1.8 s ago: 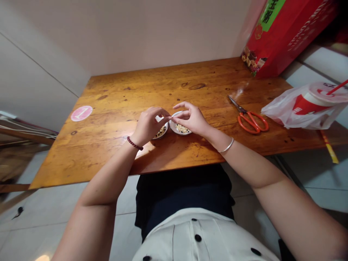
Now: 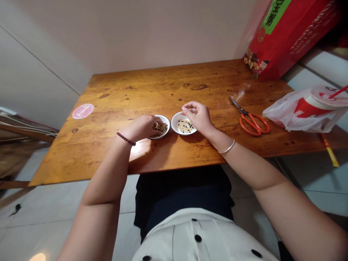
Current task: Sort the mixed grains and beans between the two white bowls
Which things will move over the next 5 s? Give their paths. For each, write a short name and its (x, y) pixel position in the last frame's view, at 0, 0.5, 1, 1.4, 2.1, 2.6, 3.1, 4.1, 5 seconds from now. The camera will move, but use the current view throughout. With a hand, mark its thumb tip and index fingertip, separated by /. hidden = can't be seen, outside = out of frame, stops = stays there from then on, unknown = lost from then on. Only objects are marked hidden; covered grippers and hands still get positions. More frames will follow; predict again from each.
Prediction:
left hand: (158, 131)/(162, 125) (158, 127)/(160, 127) (159, 126)/(160, 128) (160, 126)/(160, 128) (170, 121)/(172, 121) (173, 122)/(172, 122) (173, 122)/(172, 122) (170, 119)/(170, 120) (168, 118)/(169, 118)
right hand: (182, 108)/(183, 110) (181, 108)/(182, 110) (181, 109)/(182, 111) (180, 111)/(180, 112) (174, 121)/(176, 123) (175, 120)/(177, 122) (175, 120)/(177, 122) (175, 116)/(175, 115) (176, 116)/(175, 112)

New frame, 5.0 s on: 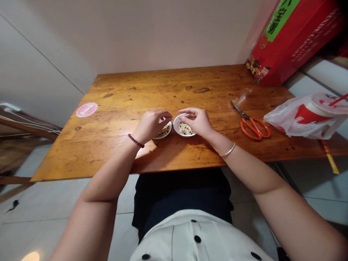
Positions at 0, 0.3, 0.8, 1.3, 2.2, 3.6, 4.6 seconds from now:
left hand: (170, 119)/(171, 119) (170, 118)/(172, 118) (170, 118)/(170, 112) (172, 119)/(173, 119) (175, 121)/(173, 119) (162, 128)/(164, 126) (173, 122)/(171, 122)

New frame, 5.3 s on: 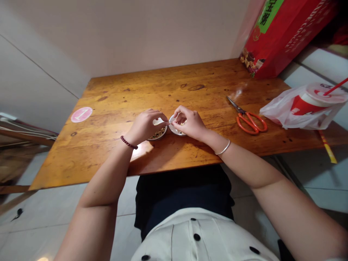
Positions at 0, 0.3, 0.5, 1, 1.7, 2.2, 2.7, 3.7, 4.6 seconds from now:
left hand: (169, 123)/(166, 123) (169, 124)/(166, 123) (170, 123)/(167, 123) (167, 121)/(167, 121) (156, 131)/(158, 124) (157, 130)/(159, 126) (155, 126)/(157, 129) (160, 127)/(160, 126) (158, 124)/(160, 123)
right hand: (173, 124)/(174, 119) (173, 124)/(173, 120) (173, 125)/(172, 120) (172, 123)/(170, 121) (175, 118)/(174, 118) stops

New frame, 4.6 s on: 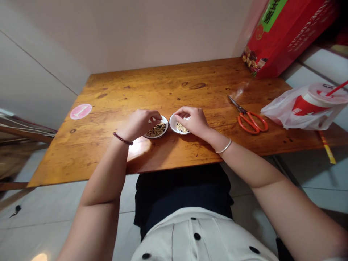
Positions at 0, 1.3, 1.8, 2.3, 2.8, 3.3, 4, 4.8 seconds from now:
small bean: (162, 120) (169, 119) (170, 119) (170, 118) hidden hidden hidden hidden
left hand: (159, 122)/(161, 121) (168, 120)/(170, 118) (169, 119)/(169, 118) (169, 120)/(169, 119) (163, 122)/(162, 120) (162, 128)/(162, 130) (155, 127)/(157, 121) (156, 125)/(157, 127)

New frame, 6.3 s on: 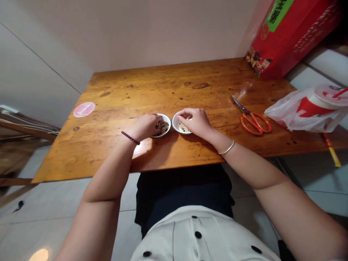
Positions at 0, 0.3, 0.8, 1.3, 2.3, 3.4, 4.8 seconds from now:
small bean: hidden hidden hidden hidden (166, 118) (175, 118) (175, 116)
left hand: (158, 128)/(162, 125) (157, 127)/(161, 124) (158, 123)/(157, 126) (158, 124)/(163, 120) (167, 118)/(165, 121) (175, 119)/(171, 111) (173, 116)/(171, 117)

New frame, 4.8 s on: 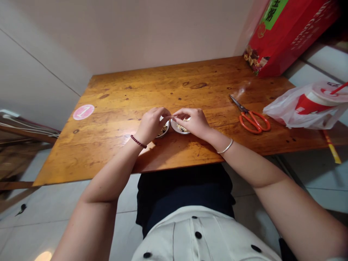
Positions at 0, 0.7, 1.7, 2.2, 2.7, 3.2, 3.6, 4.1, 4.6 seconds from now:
small bean: hidden hidden hidden (164, 120) (171, 119) (171, 120) (171, 119) stops
left hand: (171, 117)/(169, 117) (155, 125)/(156, 122) (157, 124)/(158, 125) (162, 122)/(164, 122) (169, 121)/(171, 120) (170, 121)/(171, 120) (171, 120)/(171, 120) (172, 118)/(173, 121) (171, 117)/(169, 122)

